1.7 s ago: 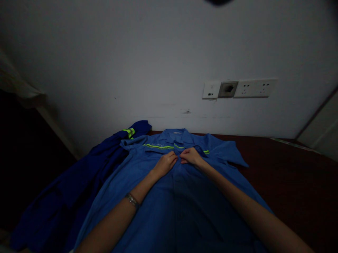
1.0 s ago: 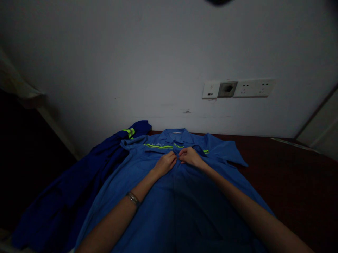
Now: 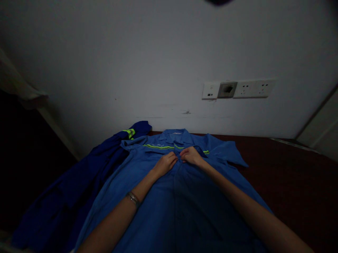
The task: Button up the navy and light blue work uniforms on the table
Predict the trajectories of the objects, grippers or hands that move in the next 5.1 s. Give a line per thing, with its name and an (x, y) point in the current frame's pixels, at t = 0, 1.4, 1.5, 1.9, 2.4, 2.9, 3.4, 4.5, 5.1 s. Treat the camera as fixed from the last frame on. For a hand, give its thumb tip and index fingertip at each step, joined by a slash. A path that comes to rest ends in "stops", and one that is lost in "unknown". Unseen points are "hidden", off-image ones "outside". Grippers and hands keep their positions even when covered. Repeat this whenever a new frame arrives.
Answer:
left hand: (177, 160)/(179, 161) (175, 157)/(177, 158) (173, 155)/(176, 157) (168, 152)/(169, 153) (180, 157)/(179, 159) (185, 160)/(186, 162) (181, 159)/(180, 162) (182, 158)/(177, 165) (181, 157)/(179, 163)
right hand: (182, 159)/(180, 156) (185, 158)/(180, 152) (186, 157)/(181, 152) (188, 151)/(185, 145) (189, 143)/(188, 139) (192, 139)/(192, 135) (184, 160)/(182, 160) (184, 166)/(183, 165) (184, 166)/(182, 165)

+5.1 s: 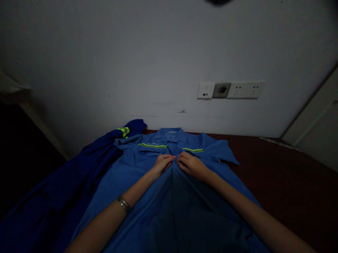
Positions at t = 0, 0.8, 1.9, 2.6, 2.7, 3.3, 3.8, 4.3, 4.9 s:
left hand: (176, 156)/(174, 161) (175, 162)/(175, 162) (179, 165)/(178, 162) (178, 162)/(178, 161) stops

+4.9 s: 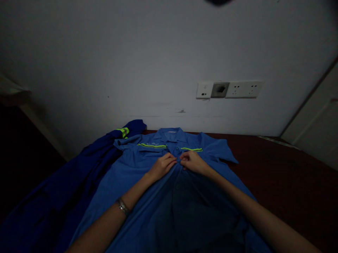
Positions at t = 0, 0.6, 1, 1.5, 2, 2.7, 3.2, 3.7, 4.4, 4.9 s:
left hand: (175, 163)/(179, 160) (178, 159)/(177, 163) (177, 157)/(176, 162) (177, 157)/(176, 161) (176, 155)/(175, 159) (176, 164)/(175, 164) stops

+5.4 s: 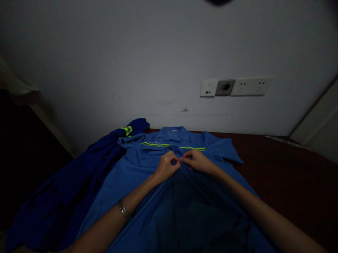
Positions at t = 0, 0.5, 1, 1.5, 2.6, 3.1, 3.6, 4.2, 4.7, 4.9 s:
light blue work shirt: (174, 190) (175, 190) (174, 189) (174, 189) (174, 189) (175, 188) (177, 184) (181, 183) (179, 183) (178, 184)
left hand: (178, 162)/(179, 164) (178, 160)/(180, 163) (178, 158)/(179, 160) (178, 159)/(179, 159) (178, 155)/(177, 156) (171, 150)/(171, 151) (173, 138)/(175, 139) (190, 158)/(188, 156) (185, 157)/(184, 156) (183, 154)/(183, 153)
right hand: (181, 160)/(182, 164) (183, 160)/(183, 161) (183, 157)/(183, 158) (184, 158)/(182, 160) (184, 156)/(183, 157) (190, 148)/(190, 150) (198, 138)/(196, 139) (205, 134)/(204, 135) (200, 139)/(197, 134) (191, 151)/(188, 150)

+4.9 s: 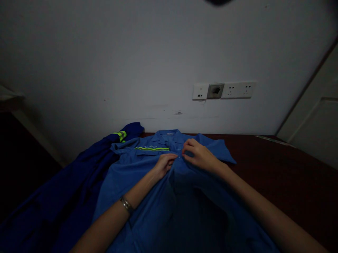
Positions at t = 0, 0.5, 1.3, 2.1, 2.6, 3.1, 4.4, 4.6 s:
right hand: (185, 155)/(183, 153) (181, 160)/(179, 155) (180, 159)/(177, 158) (180, 160)/(176, 159) (179, 160)/(176, 160) (179, 156)/(178, 157) (181, 154)/(181, 155) (181, 154)/(181, 155)

